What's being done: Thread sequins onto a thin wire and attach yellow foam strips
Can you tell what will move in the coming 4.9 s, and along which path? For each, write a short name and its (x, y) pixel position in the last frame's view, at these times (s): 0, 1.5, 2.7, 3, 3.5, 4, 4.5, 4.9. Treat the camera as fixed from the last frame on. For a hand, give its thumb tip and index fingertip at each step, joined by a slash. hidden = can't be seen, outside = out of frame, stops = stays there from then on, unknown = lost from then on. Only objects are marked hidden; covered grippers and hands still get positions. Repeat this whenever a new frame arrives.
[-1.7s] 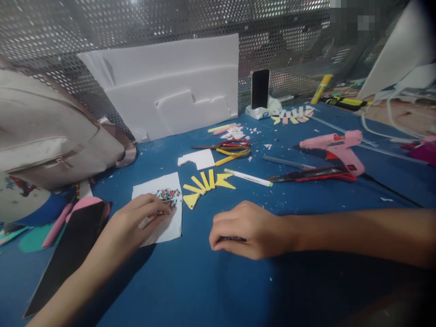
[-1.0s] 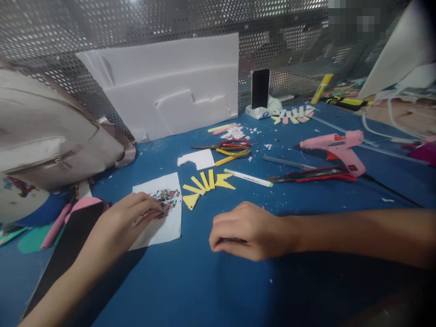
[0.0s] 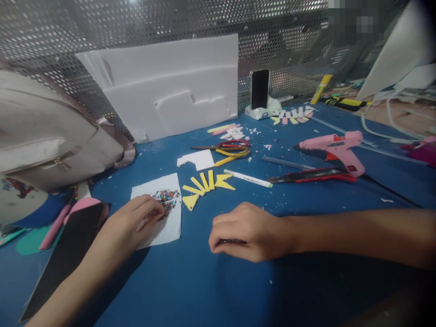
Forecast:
thin beaded wire: (233, 242) (230, 228) (230, 230) stops
left hand: (162, 214)/(162, 216) (197, 238)/(197, 241) (196, 239)/(201, 243) (195, 239)/(201, 243) (195, 239)/(198, 240) (195, 239)/(197, 239) (195, 239)/(199, 240) (196, 240)/(200, 243)
right hand: (220, 249)/(218, 253) (222, 234)/(223, 234) (223, 237)/(225, 235) (223, 238)/(225, 236) (223, 237)/(225, 236) (223, 236)/(225, 235) (224, 236)/(225, 235) (222, 240)/(225, 239)

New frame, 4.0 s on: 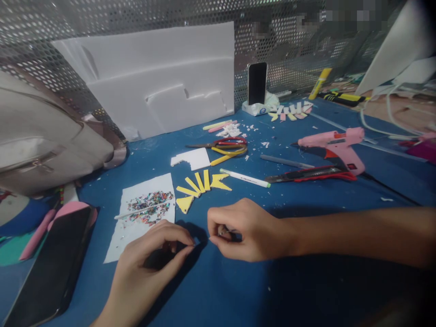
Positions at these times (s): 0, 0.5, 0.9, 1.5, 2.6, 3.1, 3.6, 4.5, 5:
thin beaded wire: (227, 235) (226, 235) (226, 238) (225, 241) (222, 246) (221, 244) (219, 243) (223, 240) (223, 241)
left hand: (189, 246)/(191, 246) (189, 246)/(193, 248) (189, 247)/(193, 251) (193, 247)/(197, 254) (201, 260)/(203, 274) (202, 260)/(201, 273) (199, 257)/(201, 267) (145, 213)/(151, 209) (141, 212)/(146, 212)
right hand: (218, 242)/(221, 241) (219, 242)/(220, 242) (218, 246)/(220, 246) (216, 251)/(219, 249) (213, 254)/(208, 254) (210, 260)/(208, 254) (212, 254)/(211, 252) stops

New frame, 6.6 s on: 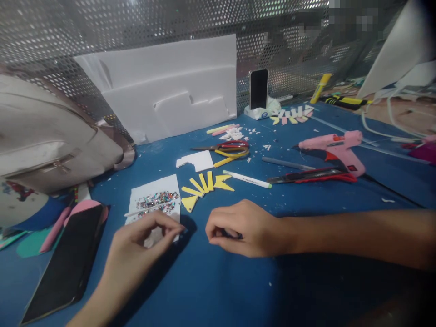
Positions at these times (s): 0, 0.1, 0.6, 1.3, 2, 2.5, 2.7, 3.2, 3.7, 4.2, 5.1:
thin beaded wire: (228, 234) (227, 234) (227, 243) (227, 243) (227, 243) (226, 245) (226, 245) (227, 244) (227, 245) (226, 245) (218, 251)
tiny dark sequin: (185, 230) (199, 242) (206, 253) (206, 254) (205, 254) (207, 254) (207, 254) (207, 255) (208, 254) (207, 254) hidden
left hand: (175, 228)/(174, 231) (189, 242)/(190, 246) (202, 253)/(199, 249) (204, 254)/(201, 247) (202, 251)/(201, 246) (203, 253)/(202, 251) (204, 252)/(204, 250) (203, 253)/(204, 249) (203, 252)/(203, 249) (203, 253)/(203, 249) (206, 257)/(203, 262)
right hand: (217, 242)/(215, 242) (218, 242)/(216, 241) (222, 249)/(221, 247) (223, 249)/(222, 247) (223, 248)/(222, 248) (223, 247)/(223, 249) (224, 247)/(224, 248) (223, 247)/(223, 249) (223, 248)/(223, 247) (223, 249)/(223, 248) (215, 254)/(213, 252)

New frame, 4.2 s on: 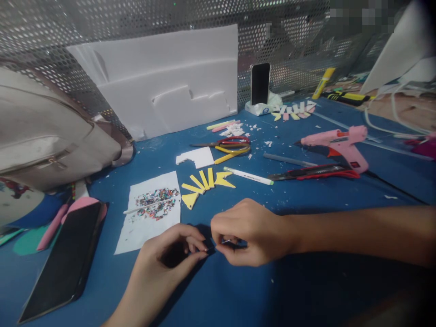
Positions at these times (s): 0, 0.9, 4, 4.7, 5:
thin beaded wire: (228, 243) (220, 248) (220, 237) (220, 241) (220, 242)
left hand: (204, 251)/(205, 247) (207, 255)/(205, 260) (195, 239)/(198, 244) (197, 239)/(199, 245) (193, 239)/(194, 246)
right hand: (225, 246)/(225, 246) (216, 252)/(214, 250) unknown

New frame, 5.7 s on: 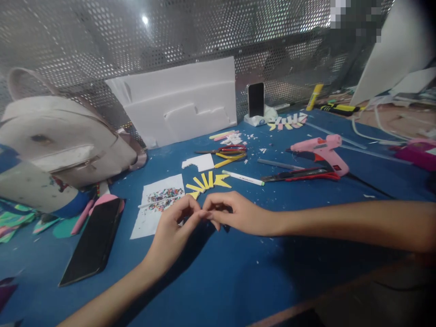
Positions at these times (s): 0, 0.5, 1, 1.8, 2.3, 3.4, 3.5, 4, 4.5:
thin beaded wire: (213, 216) (214, 209) (203, 201) (202, 201) (203, 208) (205, 214) stops
left hand: (204, 209)/(199, 221) (202, 212)/(204, 220) (183, 201)/(184, 212) (184, 202)/(182, 214) (192, 204)/(190, 216) (201, 214)/(201, 216) (201, 213)/(201, 214) (204, 218)/(205, 215) (203, 215)/(205, 216)
right hand: (205, 218)/(208, 223) (208, 213)/(208, 218) (209, 199)/(214, 208) (210, 194)/(214, 197) (210, 206)/(214, 203) (208, 211)/(205, 213) (207, 213)/(206, 215) (209, 217)/(209, 219) (209, 219)/(210, 220)

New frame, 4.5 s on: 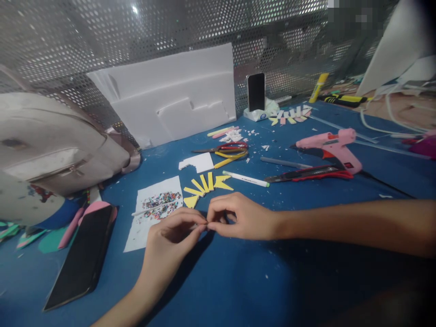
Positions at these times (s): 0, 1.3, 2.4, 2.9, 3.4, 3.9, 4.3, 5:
right hand: (211, 229)/(213, 230) (212, 224)/(211, 227) (214, 225)/(214, 226) (210, 217)/(207, 219) (207, 233)/(207, 227) (207, 223)/(211, 222) (208, 221)/(212, 219) (208, 223)/(209, 221)

